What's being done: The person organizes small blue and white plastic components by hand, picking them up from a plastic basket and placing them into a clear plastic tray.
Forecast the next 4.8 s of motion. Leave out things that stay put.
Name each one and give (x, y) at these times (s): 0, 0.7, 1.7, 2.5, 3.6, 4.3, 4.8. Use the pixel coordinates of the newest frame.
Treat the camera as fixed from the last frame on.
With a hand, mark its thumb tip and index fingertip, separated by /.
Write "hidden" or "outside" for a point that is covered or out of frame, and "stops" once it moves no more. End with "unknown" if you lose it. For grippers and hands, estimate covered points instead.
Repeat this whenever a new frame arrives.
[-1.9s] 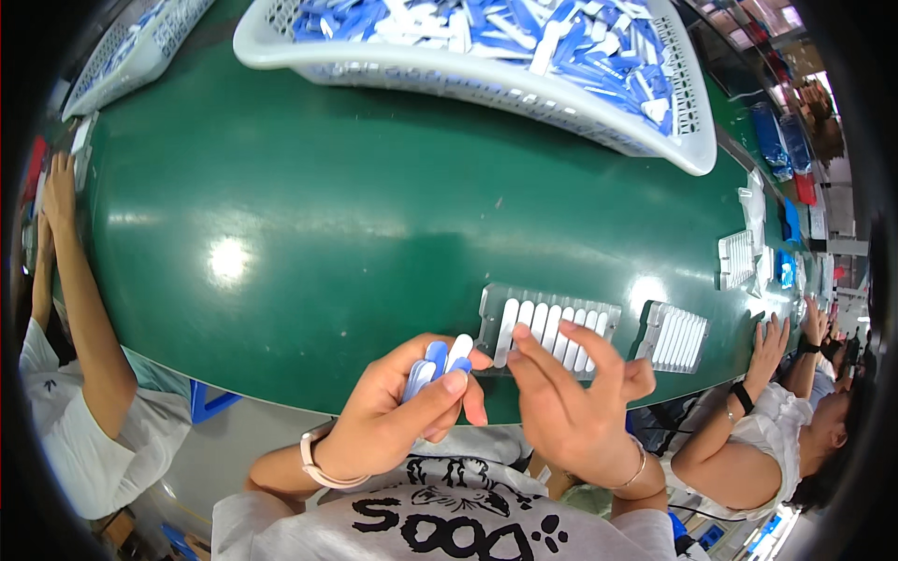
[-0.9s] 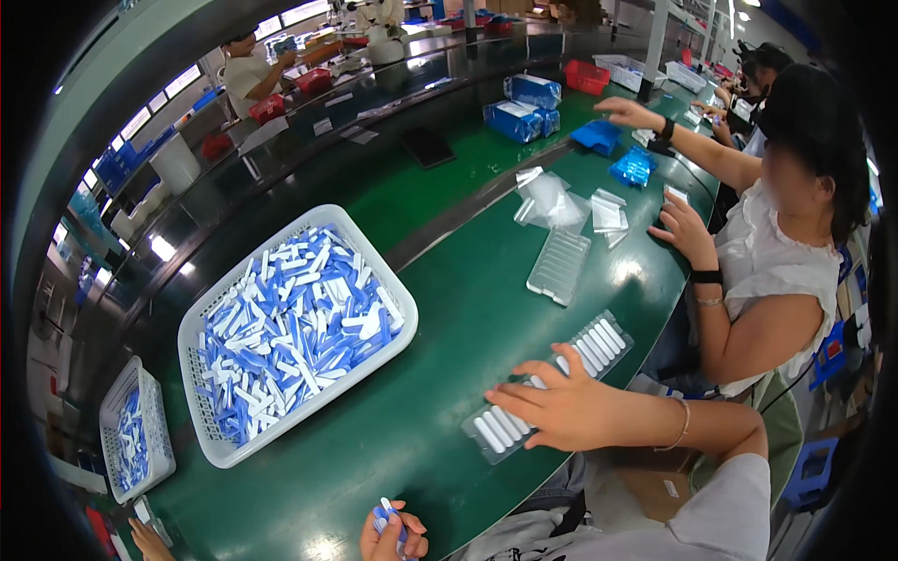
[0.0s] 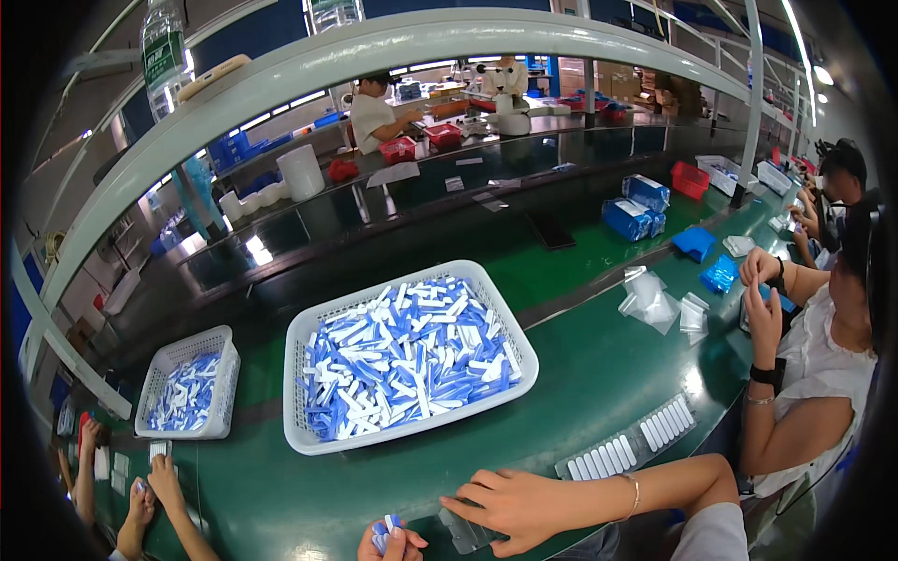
clear plastic tray: (473, 526) (492, 505) stops
bunch of blue and white components: (386, 533) (450, 545) (453, 540) (466, 537) (492, 536) (476, 536) (462, 533)
blue and white plastic component: hidden (488, 534) (491, 534) (509, 509) (532, 493) (523, 496) (523, 496)
left hand: (403, 530)/(413, 533) (471, 536)/(483, 549) (471, 528)/(485, 545) (483, 527)/(492, 531) (496, 534)/(520, 529) (484, 533)/(499, 523) (470, 536)/(480, 514)
right hand: (495, 541)/(451, 499) (502, 533)/(500, 523) (505, 534)/(498, 524) (531, 497)/(523, 501) (535, 487)/(539, 475) (544, 518)/(532, 516) (534, 504)/(533, 494)

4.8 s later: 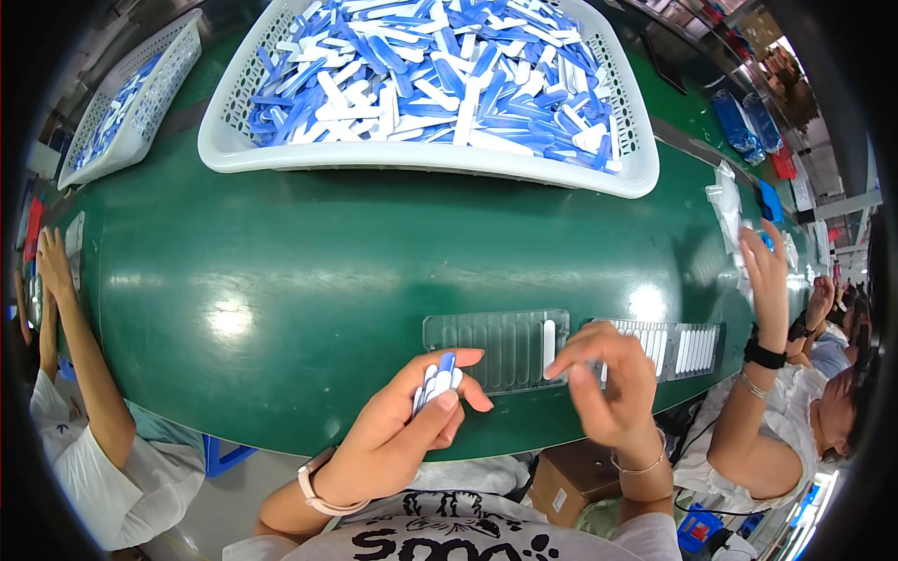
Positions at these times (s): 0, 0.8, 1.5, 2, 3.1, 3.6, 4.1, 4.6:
bunch of blue and white components: (438, 383) (459, 416) (462, 406) (436, 403) (449, 395) (448, 407) (447, 415) (443, 408)
blue and white plastic component: (548, 368) (548, 331) (540, 347) (534, 360) stops
blue and white plastic component: hidden hidden (498, 391) (529, 364) (520, 360) stops
blue and white plastic component: hidden hidden hidden hidden (486, 388) (515, 360) (506, 356) (508, 355)
left hand: (451, 395)/(474, 357) (482, 424)/(487, 408) (485, 414)/(495, 409) (430, 369)/(477, 389) (474, 399)/(476, 398) (462, 398)/(490, 391) (455, 403)/(477, 400) (450, 383)/(468, 396)
right hand: (558, 376)/(570, 363) (554, 351)/(567, 301) (520, 383)/(507, 361) (544, 351)/(553, 343) (510, 390)/(491, 370) (539, 351)/(551, 337) (520, 348)/(536, 305) (532, 353)/(514, 311)

